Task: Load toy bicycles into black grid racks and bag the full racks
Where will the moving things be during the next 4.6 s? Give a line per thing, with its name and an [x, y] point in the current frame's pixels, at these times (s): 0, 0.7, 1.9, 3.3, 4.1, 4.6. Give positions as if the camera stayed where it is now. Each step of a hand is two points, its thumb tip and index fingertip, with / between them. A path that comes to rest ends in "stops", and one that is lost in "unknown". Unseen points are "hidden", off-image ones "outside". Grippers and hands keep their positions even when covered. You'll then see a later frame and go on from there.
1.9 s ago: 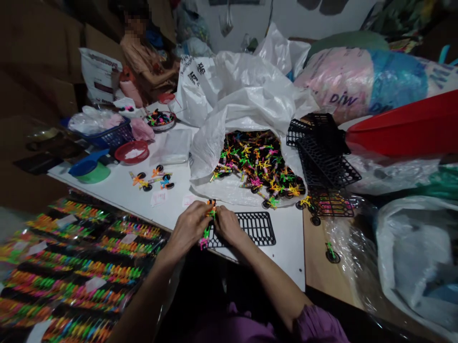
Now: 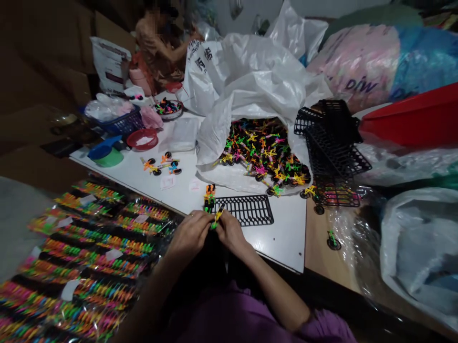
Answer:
yellow and green toy bicycle: [217, 218] [217, 226] [256, 227] [245, 222] [212, 221] [211, 210]
left hand: [210, 225]/[217, 220] [215, 223]/[220, 220] [257, 229]/[251, 221] [242, 238]/[231, 215] [214, 227]/[218, 216] [208, 226]/[214, 221]
right hand: [219, 223]/[215, 221] [218, 226]/[214, 223] [263, 240]/[259, 234] [249, 233]/[248, 229] [220, 225]/[213, 221] [245, 193]/[241, 189]

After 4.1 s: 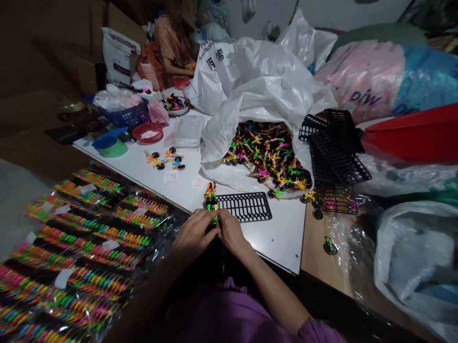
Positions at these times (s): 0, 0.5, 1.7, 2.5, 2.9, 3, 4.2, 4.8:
yellow and green toy bicycle: [215, 218] [217, 207] [218, 215] stops
pink toy bicycle: hidden hidden [237, 178] [221, 191] [222, 188] stops
pink and orange toy bicycle: hidden hidden hidden hidden hidden hidden [251, 170] [247, 180]
left hand: [217, 224]/[222, 214] [212, 222]/[218, 219] [223, 196]/[224, 197] [225, 200]/[225, 195] [225, 197]/[224, 201] [225, 196]/[224, 201] [226, 200]/[228, 196] [225, 197]/[225, 197]
right hand: [222, 223]/[215, 219] [249, 194]/[244, 190] [239, 187]/[242, 187] [224, 203]/[220, 199] [246, 167]/[244, 164] [251, 161]/[248, 158] [241, 191]/[241, 187] [245, 190]/[248, 191]

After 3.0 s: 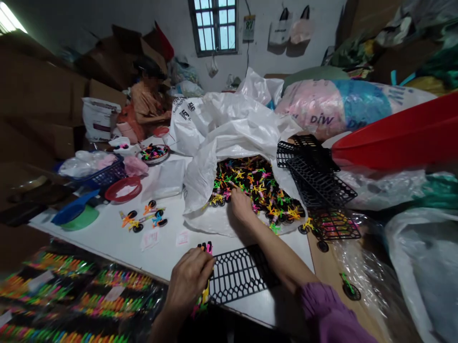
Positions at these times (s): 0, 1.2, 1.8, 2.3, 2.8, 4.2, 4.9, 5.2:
yellow and green toy bicycle: [205, 297] [205, 297] [205, 297] [205, 297] hidden hidden [207, 281] [207, 284]
pink and orange toy bicycle: hidden [238, 212] [236, 226] [242, 244] [222, 284] [216, 285] [231, 280] [231, 289]
left hand: [214, 260]/[213, 265] [215, 265]/[217, 256] [214, 260]/[214, 259] [215, 253]/[212, 255] [213, 281]/[213, 269] [212, 297]/[217, 282] [212, 293]/[212, 273] [231, 291]/[231, 281]
right hand: [237, 201]/[234, 197] [233, 242]/[232, 236] [236, 239]/[240, 239] [230, 258]/[234, 258] [225, 289]/[218, 285] [219, 290]/[216, 288] [226, 297]/[223, 301] [234, 305]/[227, 305]

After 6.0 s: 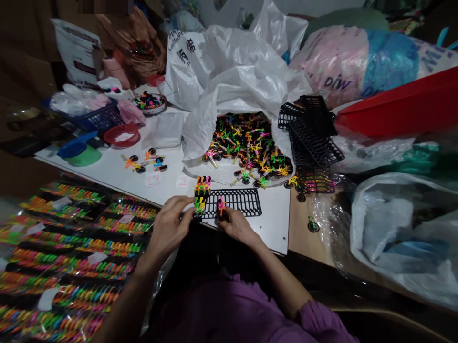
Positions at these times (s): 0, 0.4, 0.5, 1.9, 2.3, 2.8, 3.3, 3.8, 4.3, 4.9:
pink and orange toy bicycle: [222, 207] [210, 203] [211, 208] [210, 201] stops
green and pink toy bicycle: [245, 176] [245, 176] [245, 176] [228, 175] [231, 168] [220, 160] [223, 178] [216, 180] [212, 180] [213, 176]
left hand: [194, 207]/[197, 200] [202, 212]/[209, 206] [206, 214]/[210, 206] [210, 212]/[213, 211] [208, 189]/[208, 183] [219, 170]/[213, 167] [208, 186]/[212, 182] [212, 188]/[216, 182] [214, 194]/[216, 193] [212, 191]/[216, 188]
right hand: [220, 219]/[219, 220] [211, 214]/[206, 212] [214, 216]/[208, 211] [228, 181]/[230, 182] [232, 178]/[232, 179] [224, 180]/[224, 176] [223, 192]/[220, 189] [219, 194]/[212, 187] [218, 185]/[216, 186] [218, 162]/[222, 162]

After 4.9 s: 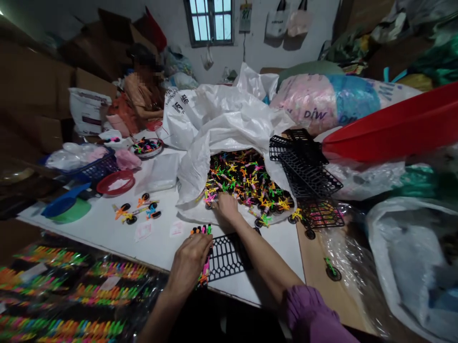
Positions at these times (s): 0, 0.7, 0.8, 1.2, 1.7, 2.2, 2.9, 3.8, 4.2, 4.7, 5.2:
black grid rack: [227, 255] [233, 253] [233, 255] [227, 253] [232, 260] [229, 260] [233, 268] [234, 273] [229, 265] [231, 269] [231, 269]
green and pink toy bicycle: [209, 231] [208, 233] [208, 235] [209, 242] stops
pink and orange toy bicycle: [213, 199] [224, 256] [226, 255] [207, 271] [211, 270] [212, 282] stops
green and yellow toy bicycle: [264, 220] [264, 220] [264, 220] [264, 220] [257, 211] [241, 215] [222, 216] [221, 230] [225, 226] [224, 236] [226, 236]
left hand: [211, 242]/[214, 238] [211, 236]/[212, 234] [209, 237]/[210, 233] [213, 281]/[213, 266] [208, 270]/[213, 257] [212, 249]/[212, 246] [213, 256]/[215, 251] [213, 259]/[215, 255] [214, 249]/[215, 245] [232, 234]/[228, 234] [229, 221]/[227, 225]
right hand: [216, 203]/[220, 200] [225, 259]/[221, 257] [223, 263]/[218, 261] [214, 273]/[209, 269] [254, 219]/[252, 215] [235, 229]/[232, 229] [224, 229]/[221, 229] [229, 235]/[228, 231] [234, 234]/[236, 216] [238, 247]/[227, 238] [232, 247]/[236, 250]

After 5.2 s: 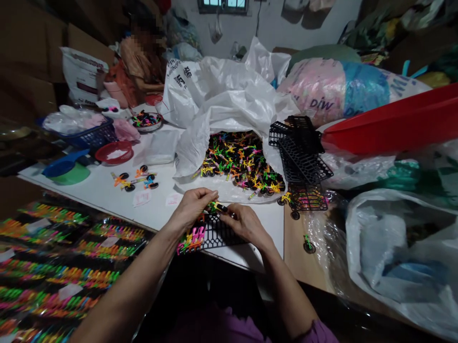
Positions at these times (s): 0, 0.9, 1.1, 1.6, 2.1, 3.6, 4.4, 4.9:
black grid rack: [218, 231] [218, 231] [218, 231] [223, 228] [222, 225] [213, 220] [217, 219] [216, 224]
green and yellow toy bicycle: [216, 207] [223, 203] [219, 207] [219, 210] [208, 205] [200, 195] [201, 201] [201, 201]
orange toy bicycle: hidden hidden hidden hidden hidden [222, 189] [210, 227] [204, 227]
left hand: [220, 192]/[217, 197] [231, 210]/[227, 211] [231, 212]/[226, 214] [200, 219]/[205, 215] [209, 217]/[212, 214] [203, 204]/[205, 205] [205, 240]/[208, 229] [201, 242]/[208, 237]
right hand: [221, 216]/[224, 219] [226, 222]/[224, 223] [223, 225]/[223, 227] [210, 219]/[209, 217] [212, 221]/[207, 218] [225, 198]/[227, 197] [212, 238]/[205, 234] [222, 212]/[216, 211]

